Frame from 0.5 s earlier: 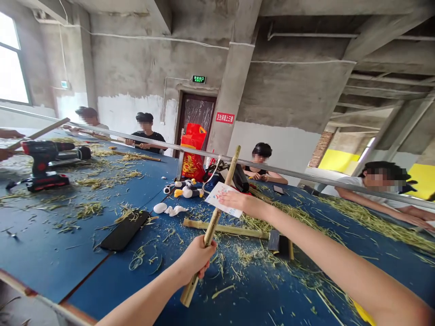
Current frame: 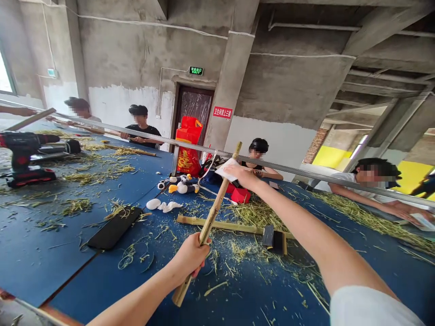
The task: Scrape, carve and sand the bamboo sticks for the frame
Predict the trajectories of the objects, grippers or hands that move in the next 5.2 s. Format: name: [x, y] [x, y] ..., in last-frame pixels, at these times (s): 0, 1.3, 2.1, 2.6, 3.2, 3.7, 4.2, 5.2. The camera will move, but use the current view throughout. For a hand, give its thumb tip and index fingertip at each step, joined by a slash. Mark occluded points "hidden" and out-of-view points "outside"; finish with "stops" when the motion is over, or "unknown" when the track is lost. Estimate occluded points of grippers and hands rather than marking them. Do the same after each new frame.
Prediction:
long scraped bamboo stick: [209, 222] [225, 205] [227, 211] [242, 216] [214, 191] [214, 201] [214, 198] [232, 200]
white-backed sandpaper sheet: [228, 169] [214, 228] [306, 223] [304, 252] stops
yellow and black utility knife: [365, 317] [365, 317] [365, 317] [365, 317] [360, 307] [358, 303] [327, 289] [246, 254]
left hand: [210, 248]/[210, 244] [199, 263]/[193, 266] [190, 261]/[191, 266] [199, 279]/[197, 281] [205, 224]/[217, 228] [211, 218]/[216, 224] [208, 222]/[215, 228] [236, 248]/[229, 239]
right hand: [228, 176]/[220, 175] [221, 236]/[204, 226] [291, 227]/[284, 208] [233, 206]/[234, 212] [289, 233]/[291, 236] [340, 273]/[349, 282] unknown

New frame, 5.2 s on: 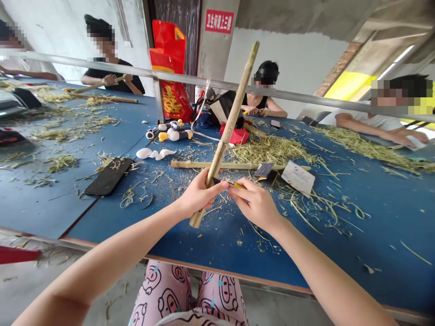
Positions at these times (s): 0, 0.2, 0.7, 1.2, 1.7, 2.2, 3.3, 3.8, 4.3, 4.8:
long scraped bamboo stick: [227, 135] [232, 126] [233, 126] [233, 123] [238, 123] [244, 121] [232, 87] [260, 94] [258, 101] [258, 97]
yellow and black utility knife: [239, 186] [240, 187] [244, 187] [247, 187] [246, 188] [248, 188] [249, 180] [239, 162] [232, 171] [221, 180]
left hand: [229, 182]/[224, 175] [229, 183]/[225, 174] [230, 183]/[226, 173] [230, 184]/[225, 175] [228, 182]/[223, 179] [230, 186]/[226, 177] [202, 158]/[214, 164] [203, 163]/[218, 172] [200, 161]/[219, 173] [196, 159]/[218, 174]
right hand: [233, 193]/[221, 183] [233, 194]/[222, 185] [237, 194]/[223, 184] [242, 193]/[225, 185] [241, 193]/[225, 183] [243, 193]/[226, 185] [238, 175]/[238, 180] [233, 157]/[235, 164] [230, 162]/[233, 171] [221, 168]/[225, 175]

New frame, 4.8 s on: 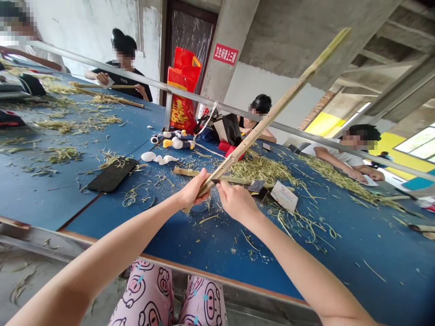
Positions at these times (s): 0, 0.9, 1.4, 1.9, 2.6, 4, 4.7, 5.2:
long scraped bamboo stick: [262, 127] [261, 129] [265, 128] [260, 134] [260, 132] [249, 128] [211, 146] [210, 145]
yellow and black utility knife: [226, 188] [229, 186] [242, 171] [224, 193] [229, 186] [212, 204] [217, 186] [217, 186]
left hand: [205, 168]/[221, 184] [203, 167]/[222, 185] [204, 167]/[222, 185] [203, 166]/[222, 186] [203, 166]/[221, 186] [210, 172]/[218, 177] [208, 169]/[210, 173] [207, 170]/[208, 171]
right hand: [225, 179]/[225, 185] [226, 180]/[227, 186] [228, 175]/[229, 182] [222, 182]/[225, 187] [219, 183]/[221, 188] [200, 200]/[205, 206] [210, 186]/[211, 191] [207, 184]/[211, 191]

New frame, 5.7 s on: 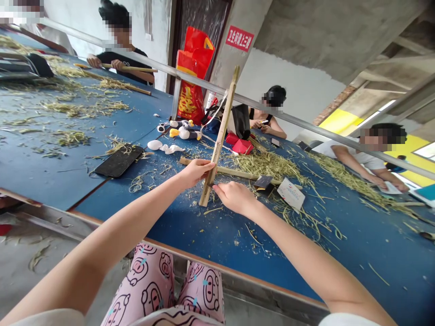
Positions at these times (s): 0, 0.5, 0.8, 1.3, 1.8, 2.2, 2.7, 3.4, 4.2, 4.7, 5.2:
yellow and black utility knife: [223, 189] [221, 190] [222, 190] [222, 180] [226, 208] [227, 205] [231, 189] [225, 191] [227, 192] [224, 201] [226, 191]
right hand: [214, 184]/[219, 191] [209, 188]/[219, 191] [208, 188]/[216, 199] [211, 176]/[214, 185] [203, 197]/[211, 202] [205, 197]/[212, 203] [219, 184]/[222, 190] [215, 185]/[220, 197] [218, 187]/[222, 193] [214, 194]/[217, 205] [219, 185]/[221, 193]

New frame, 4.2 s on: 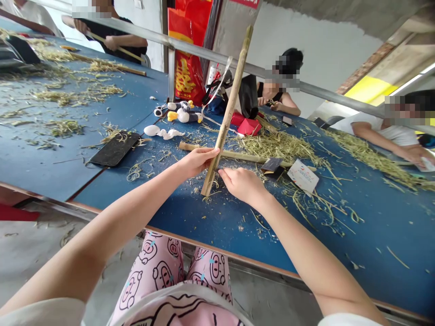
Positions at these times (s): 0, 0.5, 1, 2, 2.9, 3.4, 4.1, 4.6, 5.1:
yellow and black utility knife: [231, 177] [227, 187] [230, 176] [225, 187] [225, 188] [225, 199] [223, 196] [224, 191] [225, 187]
right hand: [221, 172]/[226, 179] [216, 180]/[220, 191] [221, 171]/[225, 179] [210, 185]/[222, 195] [214, 186]/[220, 193] [210, 198]/[219, 205] [209, 194]/[217, 203] [211, 187]/[215, 196] [212, 185]/[215, 194]

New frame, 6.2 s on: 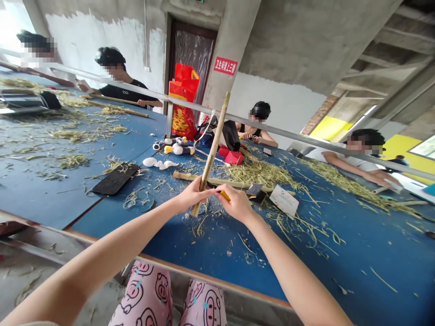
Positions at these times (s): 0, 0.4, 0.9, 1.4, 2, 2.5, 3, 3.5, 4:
right hand: [218, 194]/[215, 190] [218, 197]/[214, 195] [220, 198]/[216, 197] stops

